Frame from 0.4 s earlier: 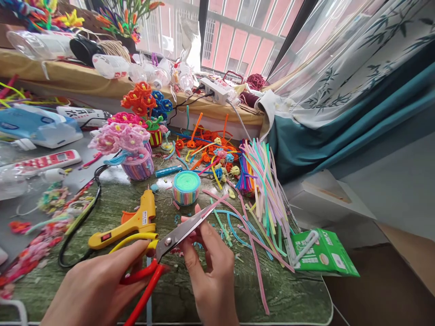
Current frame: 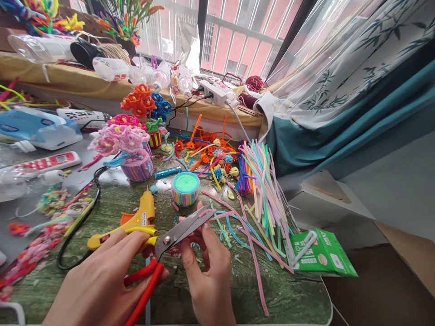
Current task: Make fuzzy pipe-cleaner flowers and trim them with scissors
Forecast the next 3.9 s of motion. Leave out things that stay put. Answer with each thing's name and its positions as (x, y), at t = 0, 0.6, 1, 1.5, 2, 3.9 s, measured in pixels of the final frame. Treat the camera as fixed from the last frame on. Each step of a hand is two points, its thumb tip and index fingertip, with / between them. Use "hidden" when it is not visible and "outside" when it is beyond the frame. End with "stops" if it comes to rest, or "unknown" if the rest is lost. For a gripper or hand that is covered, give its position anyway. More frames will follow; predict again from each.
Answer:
left hand: (152, 262)/(149, 258) (151, 261)/(153, 249) (147, 262)/(151, 259) (148, 255)/(144, 267) (157, 247)/(155, 254) unknown
right hand: (182, 241)/(181, 215) (177, 244)/(178, 212) (177, 245)/(182, 206) (178, 242)/(187, 204) (179, 241)/(178, 206) (192, 229)/(203, 201)

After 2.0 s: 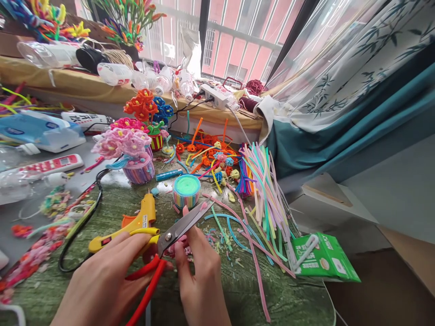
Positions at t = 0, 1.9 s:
right hand: (180, 244)/(180, 208) (194, 232)/(204, 203)

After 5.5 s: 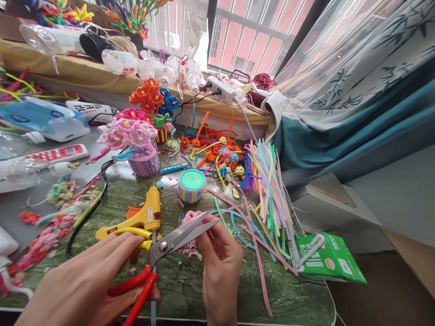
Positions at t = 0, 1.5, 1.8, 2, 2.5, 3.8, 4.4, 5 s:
red and yellow handled scissors: hidden hidden hidden (169, 236) (173, 239) (170, 232) (177, 243) (180, 242)
pink pipe-cleaner flower: (191, 226) (188, 223) (187, 223) (186, 223) (185, 225) (192, 234) (198, 233) (187, 233)
right hand: (197, 227)/(196, 216) (193, 225)/(188, 219) (191, 226)/(185, 221) (188, 226)/(182, 221) (187, 227)/(179, 221) (199, 225)/(197, 225) (207, 228)/(196, 230) (196, 227)/(186, 230)

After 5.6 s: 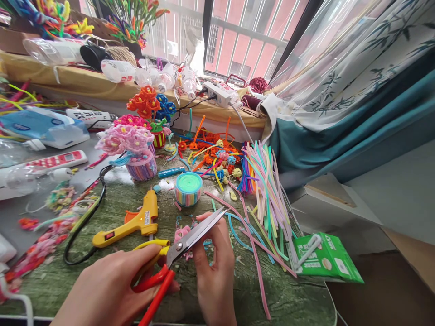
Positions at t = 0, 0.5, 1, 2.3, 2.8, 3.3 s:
red and yellow handled scissors: (177, 247) (169, 241) (179, 246) (177, 253) hidden hidden
left hand: (167, 272)/(158, 281) (151, 283)/(156, 258) (177, 279)/(162, 282) (160, 290)/(156, 289) unknown
right hand: (193, 234)/(184, 231) (200, 229)/(194, 237) (198, 232)/(185, 237) (201, 237)/(192, 227) (196, 241)/(183, 242) (197, 240)/(189, 239)

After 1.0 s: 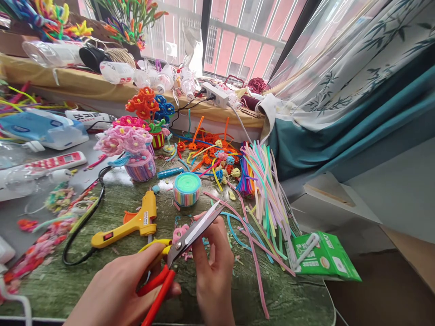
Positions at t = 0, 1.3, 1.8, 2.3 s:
left hand: (175, 279)/(161, 282) (159, 290)/(155, 289) unknown
right hand: (196, 232)/(184, 237) (198, 237)/(190, 226) (194, 240)/(181, 241) (195, 240)/(187, 238)

